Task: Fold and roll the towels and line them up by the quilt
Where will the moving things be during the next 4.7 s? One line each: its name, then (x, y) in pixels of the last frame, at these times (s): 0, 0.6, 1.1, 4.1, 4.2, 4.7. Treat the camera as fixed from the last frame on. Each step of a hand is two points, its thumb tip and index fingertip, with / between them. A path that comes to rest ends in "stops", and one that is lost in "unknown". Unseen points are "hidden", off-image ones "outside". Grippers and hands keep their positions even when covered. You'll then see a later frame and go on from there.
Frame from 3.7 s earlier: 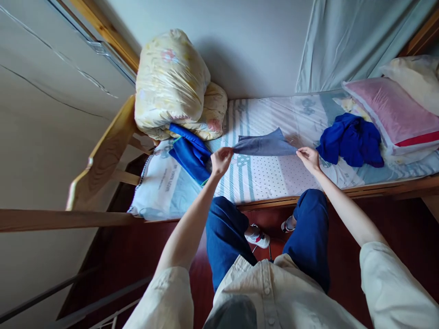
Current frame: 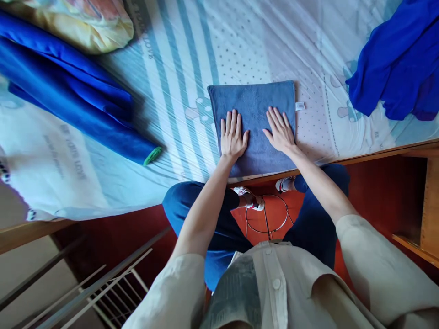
left hand: (249, 125)/(239, 108) (249, 160)/(242, 144) (237, 108)/(223, 91) unknown
right hand: (264, 123)/(266, 104) (279, 149)/(282, 133) (273, 104)/(280, 85) (294, 157)/(295, 155) (295, 155)/(296, 153) (294, 153)/(293, 157)

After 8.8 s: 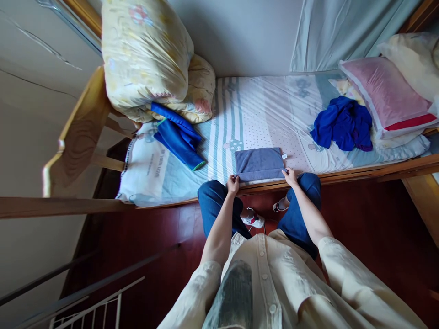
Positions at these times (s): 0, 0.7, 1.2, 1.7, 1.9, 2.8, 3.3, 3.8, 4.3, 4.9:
left hand: (237, 176)/(237, 175) (236, 174)/(237, 177) (236, 175)/(237, 177) (236, 176)/(237, 175) (235, 176)/(233, 171) (242, 181)/(243, 171) (240, 185)/(243, 180) (237, 177)/(235, 174) (234, 174)/(234, 178) (234, 175)/(234, 179)

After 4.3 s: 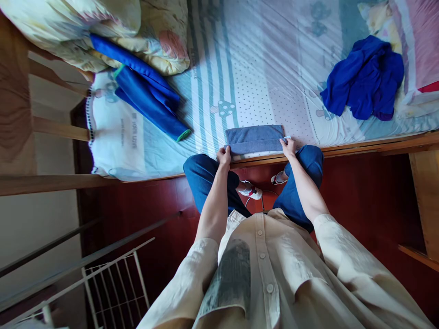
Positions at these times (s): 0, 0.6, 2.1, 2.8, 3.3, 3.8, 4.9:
left hand: (228, 145)/(228, 149) (227, 146)/(228, 150) (233, 159)/(238, 149) (228, 144)/(228, 147) (226, 139)/(226, 145) (245, 146)/(240, 134) (233, 147)/(224, 143)
right hand: (280, 139)/(281, 143) (280, 138)/(281, 143) (284, 150)/(276, 143) (279, 135)/(280, 137) (279, 133)/(280, 139) (273, 140)/(271, 130) (241, 146)/(236, 133)

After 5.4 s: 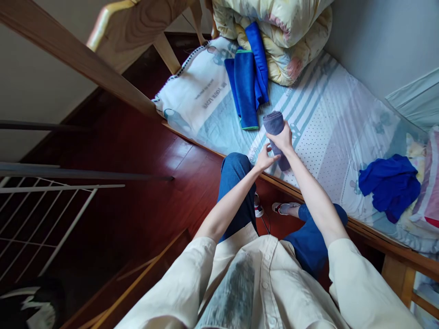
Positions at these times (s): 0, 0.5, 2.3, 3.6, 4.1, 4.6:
grey-blue towel with lettering: (276, 137) (259, 92) (255, 95) (250, 104) stops
long royal blue towel: (382, 179) (382, 179) (382, 179) (382, 179) (386, 182) (402, 189)
left hand: (280, 154)/(272, 142) (260, 133)/(254, 125) (260, 130)/(247, 115) (258, 175)/(247, 156) unknown
right hand: (265, 131)/(274, 120) (237, 87)/(253, 71) (238, 112)/(261, 86) (345, 199)/(351, 198) (351, 194)/(356, 192) (350, 189)/(351, 180)

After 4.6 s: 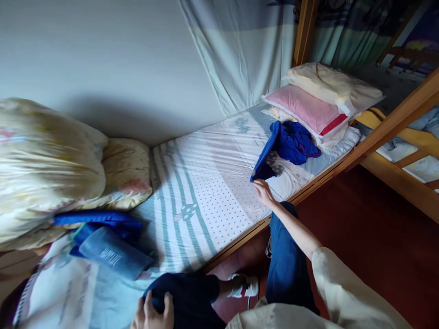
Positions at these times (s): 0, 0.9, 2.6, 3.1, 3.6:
long royal blue towel: (270, 151) (225, 231) outside outside outside
right hand: (255, 188)/(248, 184) (223, 309)/(208, 305) (252, 255)/(245, 253) (261, 250)/(259, 250) (313, 262)/(315, 246)

